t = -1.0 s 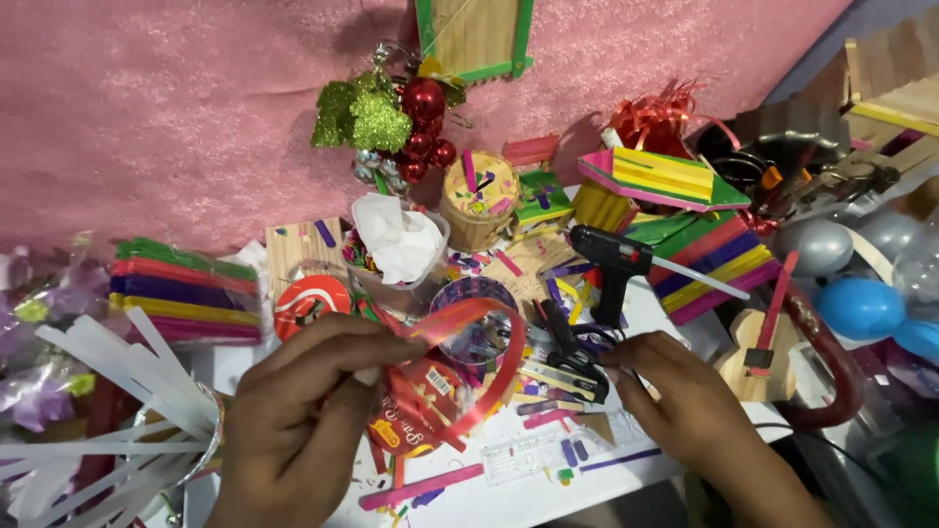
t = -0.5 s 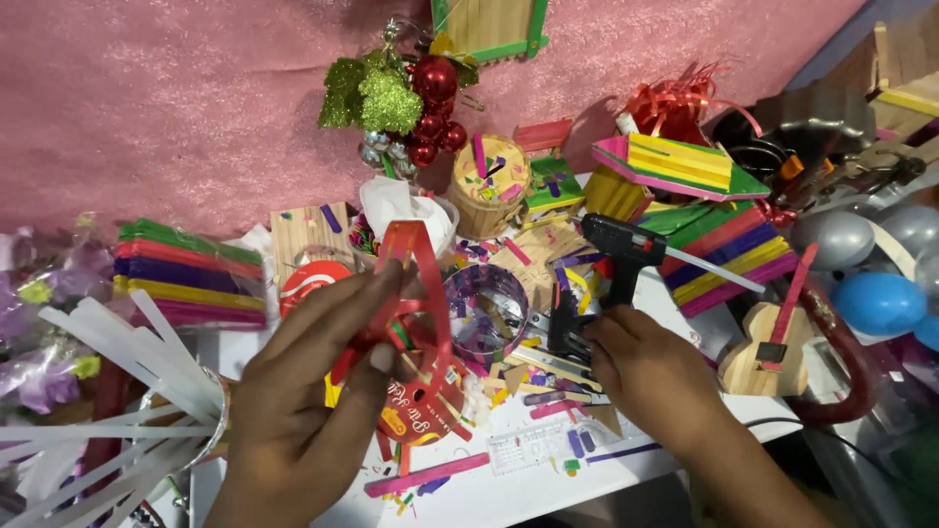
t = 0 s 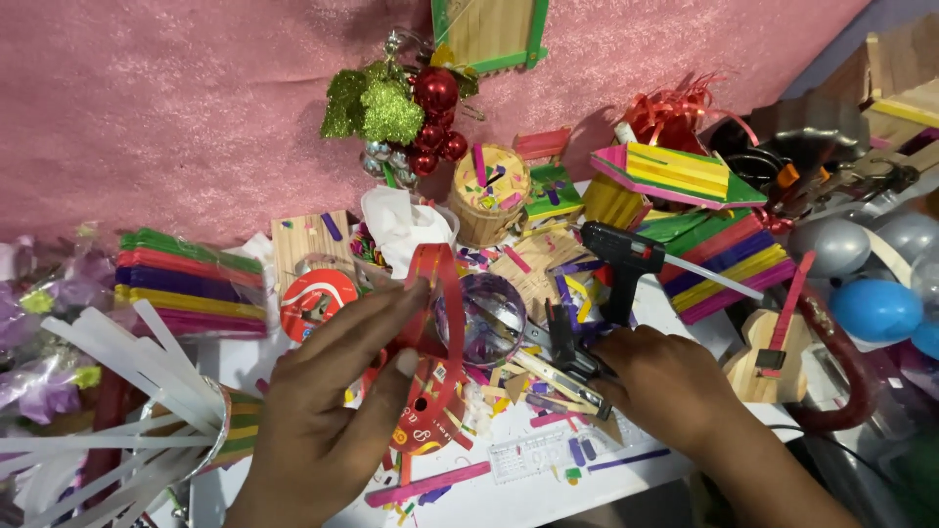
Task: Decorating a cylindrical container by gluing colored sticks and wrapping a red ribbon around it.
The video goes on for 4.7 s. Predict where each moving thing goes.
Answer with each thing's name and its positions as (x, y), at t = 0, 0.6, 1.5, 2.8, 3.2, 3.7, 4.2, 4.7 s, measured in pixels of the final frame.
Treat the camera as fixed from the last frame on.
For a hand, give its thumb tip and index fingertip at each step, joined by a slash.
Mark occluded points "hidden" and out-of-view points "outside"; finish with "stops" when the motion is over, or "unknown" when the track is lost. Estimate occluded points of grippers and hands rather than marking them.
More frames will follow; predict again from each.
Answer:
red ribbon: (437, 311) (428, 317) (516, 309) (546, 353) (472, 307) (473, 361) (509, 307) (505, 323)
black-handled scissors: (575, 356) (606, 368) (639, 410) (623, 407) (624, 349) (584, 335) (596, 344) (596, 344)
left hand: (408, 356)/(417, 287) (439, 366)/(436, 276) (503, 369)/(538, 285) (512, 416)/(567, 338) (444, 370)/(498, 277) (463, 354)/(471, 279) (456, 329)/(453, 259) (479, 346)/(489, 271)
right hand: (595, 382)/(595, 347) (644, 405)/(649, 396) (665, 470)/(640, 429) (644, 462)/(652, 428) (625, 393)/(655, 386) (611, 374)/(621, 348) (673, 351)/(675, 320) (918, 216)/(907, 218)

